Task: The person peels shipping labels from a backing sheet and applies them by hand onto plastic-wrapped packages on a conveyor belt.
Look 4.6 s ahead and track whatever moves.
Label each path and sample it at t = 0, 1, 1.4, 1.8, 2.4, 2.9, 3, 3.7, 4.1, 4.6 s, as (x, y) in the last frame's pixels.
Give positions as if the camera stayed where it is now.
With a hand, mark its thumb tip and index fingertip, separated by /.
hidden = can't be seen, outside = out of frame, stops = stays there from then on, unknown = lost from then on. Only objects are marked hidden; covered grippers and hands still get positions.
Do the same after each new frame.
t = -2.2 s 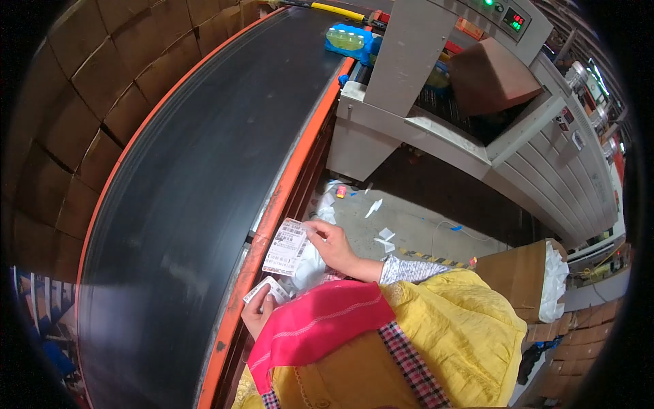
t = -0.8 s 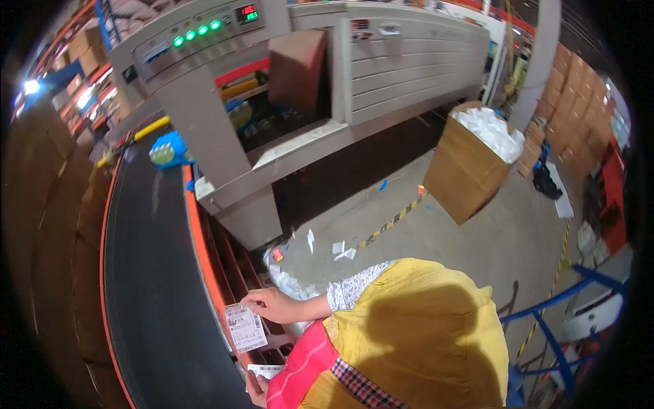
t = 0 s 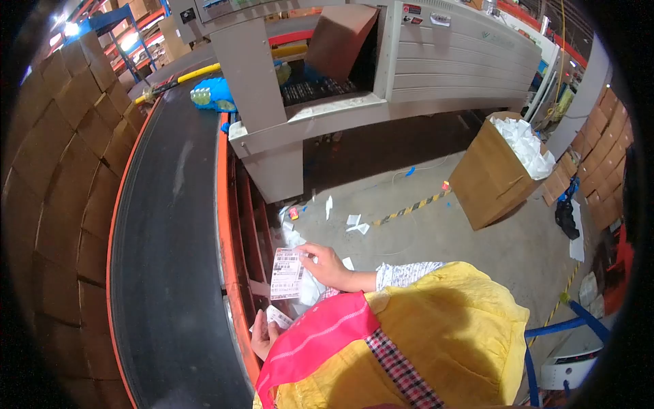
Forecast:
strip of shipping labels on backing paper: (276, 318) (278, 314) (279, 314) (276, 297) (276, 311) (266, 323) (269, 314) (260, 305) (251, 307) (249, 319)
white shipping label: (286, 273) (290, 273) (289, 273) (303, 274) (302, 277) (280, 286) (281, 277) (286, 272) (276, 279) (271, 287)
left hand: (272, 324)/(261, 311) (275, 322)/(263, 310) (275, 322)/(264, 307) (276, 309)/(268, 293) (276, 312)/(270, 298) (266, 321)/(256, 309) (268, 314)/(260, 304) (254, 308)/(249, 297) (252, 316)/(247, 307) (250, 324)/(245, 315)
right hand: (303, 258)/(298, 251) (304, 259)/(299, 252) (305, 258)/(300, 250) (321, 259)/(317, 250) (317, 264)/(314, 253) (298, 274)/(294, 263) (300, 265)/(295, 255) (300, 262)/(295, 251) (291, 269)/(286, 257) (288, 272)/(284, 262)

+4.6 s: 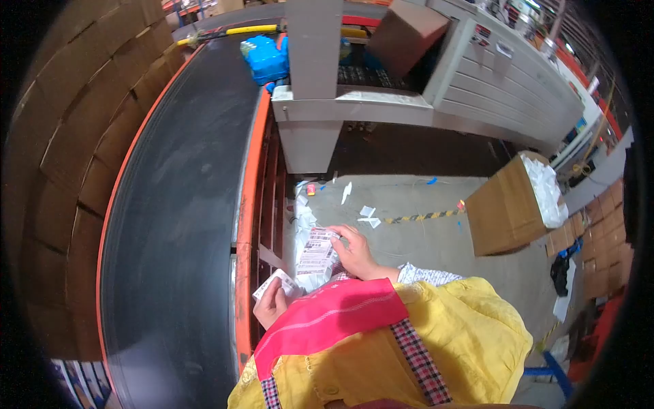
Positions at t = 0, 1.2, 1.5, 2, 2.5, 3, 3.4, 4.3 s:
strip of shipping labels on backing paper: (278, 284) (222, 163) (221, 155) (219, 193) (224, 197) (237, 220) (234, 201) (230, 163)
white shipping label: (317, 252) (249, 77) (211, 94) (213, 94) (214, 124) (201, 153) stops
blue shrink-wrapped bottle pack: (269, 63) (243, 59) (225, 73) (215, 105) (216, 132) (207, 165) stops
blue shrink-wrapped bottle pack: (253, 48) (253, 48) (253, 48) (253, 48) (253, 48) (253, 48) (248, 63) (226, 98)
left hand: (279, 290)/(275, 280) (216, 164)/(212, 166) (214, 157)/(211, 157) (211, 196)/(208, 198) (215, 198)/(209, 198) (233, 221)/(227, 222) (241, 190)/(238, 195) (224, 153)/(213, 157)
right hand: (335, 240)/(331, 230) (244, 76)/(242, 80) (217, 90)/(219, 82) (213, 94)/(205, 93) (223, 133)/(223, 117) (243, 78)/(248, 74) (262, 52)/(271, 50) (249, 119)/(249, 115)

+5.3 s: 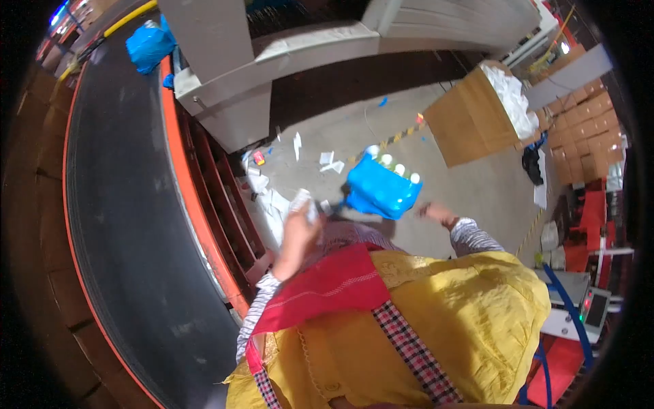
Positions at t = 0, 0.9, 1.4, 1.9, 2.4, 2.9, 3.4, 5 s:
strip of shipping labels on backing paper: (304, 208) (218, 313) (136, 259) (150, 209) (218, 319) outside (262, 374) (285, 168)
white shipping label: hidden hidden hidden hidden (136, 237) (174, 302) (205, 374) hidden
blue shrink-wrapped bottle pack: (383, 186) hidden hidden hidden hidden hidden hidden (415, 173)
blue shrink-wrapped bottle pack: (150, 46) (150, 46) (136, 108) (111, 143) (137, 241) (153, 304) (149, 340) (149, 340)
blue shrink-wrapped bottle pack: hidden (144, 33) (144, 33) (144, 33) (144, 33) (144, 33) (144, 33) (374, 176)
left hand: (323, 216)/(310, 207) (211, 315)/(207, 308) (119, 269)/(112, 274) (149, 217)/(150, 214) (225, 359)/(222, 357) outside (247, 360)/(249, 373) (280, 157)/(284, 157)
right hand: (415, 218)/(409, 218) (192, 288)/(184, 283) (135, 74)/(143, 72) (132, 196)/(133, 199) (106, 225)/(106, 219) (206, 332)/(174, 328) (145, 147)/(136, 143) (378, 222)/(377, 224)

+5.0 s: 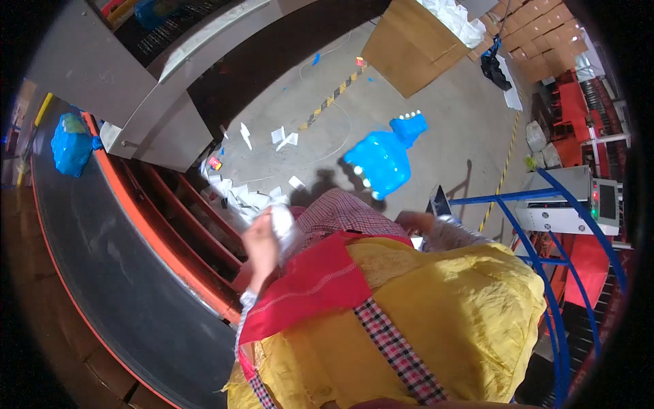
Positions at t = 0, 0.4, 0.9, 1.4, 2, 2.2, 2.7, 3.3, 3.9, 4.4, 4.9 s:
strip of shipping labels on backing paper: (282, 225) (233, 299) (207, 342) (203, 357) (189, 359) (191, 352) (207, 345) (228, 324) (198, 320) (210, 360) (186, 335)
white shipping label: hidden hidden hidden (62, 203) (64, 232) (75, 262) (164, 397) hidden hidden hidden hidden
white shipping label: hidden hidden hidden hidden hidden hidden hidden hidden (233, 183) (174, 288) (61, 221)
blue shrink-wrapped bottle pack: (378, 164) hidden hidden hidden hidden hidden hidden (438, 193) (438, 193) hidden hidden
blue shrink-wrapped bottle pack: (72, 145) (72, 145) (72, 145) (72, 145) (78, 242) (83, 270) (160, 388) hidden hidden outside outside
left hand: (267, 216)/(271, 209) (254, 305)/(204, 309) (202, 343)/(201, 337) (215, 391)/(217, 396) (190, 373)/(189, 385) (191, 363)/(187, 370) (209, 354)/(193, 360) (208, 328)/(209, 321) (184, 364)/(173, 368) (209, 366)/(191, 368) (187, 342)/(176, 344)
right hand: (397, 207)/(396, 208) (230, 302)/(208, 293) (187, 341)/(181, 344) (60, 190)/(59, 185) (86, 263)/(70, 247) (78, 261)/(67, 239) (177, 366)/(171, 363) (217, 325)/(215, 318) (228, 173)/(220, 164) (188, 222)/(180, 217) (71, 192)/(66, 183)

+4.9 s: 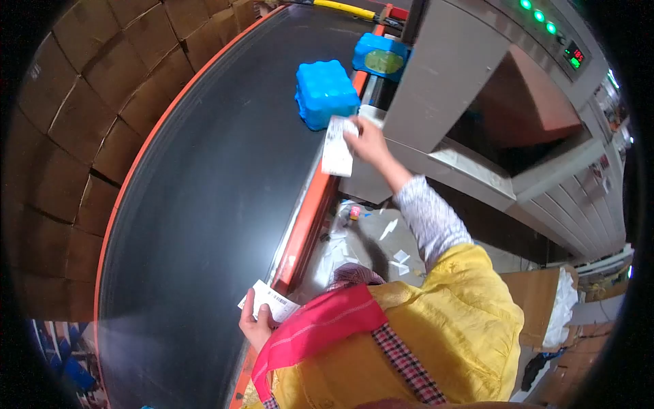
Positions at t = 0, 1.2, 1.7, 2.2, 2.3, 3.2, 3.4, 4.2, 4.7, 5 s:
strip of shipping labels on backing paper: (272, 302) (280, 286) (285, 309) (264, 339) (254, 335) (281, 312) (273, 311) (303, 281) (301, 289) (302, 289)
white shipping label: (339, 146) (309, 114) (199, 327) (199, 327) (199, 327) (199, 327) (199, 327) hidden hidden hidden
white shipping label: hidden hidden hidden hidden (288, 348) (327, 249) (327, 247) (334, 245) (349, 251) (355, 236)
blue shrink-wrapped bottle pack: (326, 94) (306, 132) (210, 323) (210, 323) (210, 323) (210, 323) (210, 323) hidden hidden hidden
left hand: (266, 306)/(252, 291) (267, 292)/(253, 279) (286, 311)/(249, 290) (234, 345)/(250, 335) (212, 343)/(214, 334) (282, 307)/(262, 298) (277, 306)/(263, 294) (292, 281)/(295, 273) (289, 287)/(292, 278) (293, 289)/(295, 280)
right hand: (347, 134)/(350, 122) (326, 113)/(336, 108) (296, 308)/(283, 300) (292, 333)/(286, 330) (311, 305)/(304, 304) (341, 230)/(334, 220) (340, 229)/(333, 221) (346, 233)/(342, 222) (358, 236)/(353, 225) (370, 224)/(369, 212)

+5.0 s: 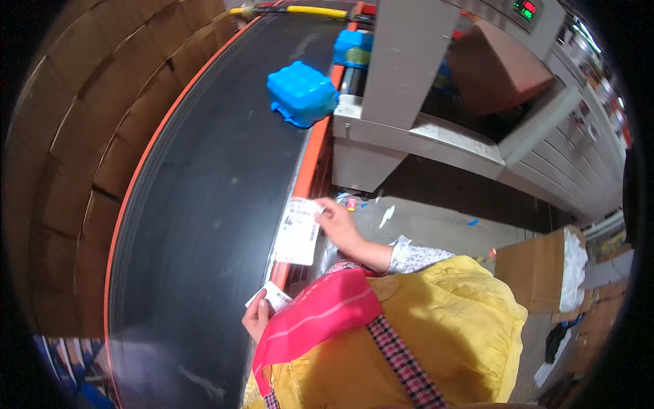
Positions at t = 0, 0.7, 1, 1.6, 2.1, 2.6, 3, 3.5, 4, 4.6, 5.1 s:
strip of shipping labels on backing paper: (272, 298) (266, 295) (265, 296) (261, 303) (272, 316) (231, 357) (243, 366) (246, 324) (280, 309) (275, 303) (271, 302)
white shipping label: (298, 231) (248, 95) (234, 96) outside stops
white shipping label: hidden hidden hidden hidden hidden (257, 263) (263, 276) (275, 274) (280, 271) (279, 181) (261, 148)
blue shrink-wrapped bottle pack: (302, 94) (279, 116) (271, 124) (258, 386) stops
blue shrink-wrapped bottle pack: (354, 49) (354, 49) (354, 49) (354, 49) (354, 49) (354, 49) (354, 49) (354, 49) (354, 49) (354, 49) (270, 163)
left hand: (261, 299)/(263, 291) (258, 299)/(259, 291) (257, 299)/(257, 292) (256, 308)/(239, 298) (266, 313)/(265, 313) (218, 384)/(204, 386) (229, 374)/(213, 372) (232, 325)/(218, 316) (274, 308)/(267, 297) (275, 308)/(268, 297) (270, 307)/(263, 298)
right hand: (314, 216)/(310, 205) (301, 106)/(309, 97) (286, 109)/(298, 88) (255, 256)/(236, 234) (268, 309)/(261, 305) (270, 240)/(263, 235) (271, 253)/(262, 247) (287, 252)/(277, 246) (293, 250)/(283, 242) (290, 169)/(292, 154) (266, 146)/(264, 115)

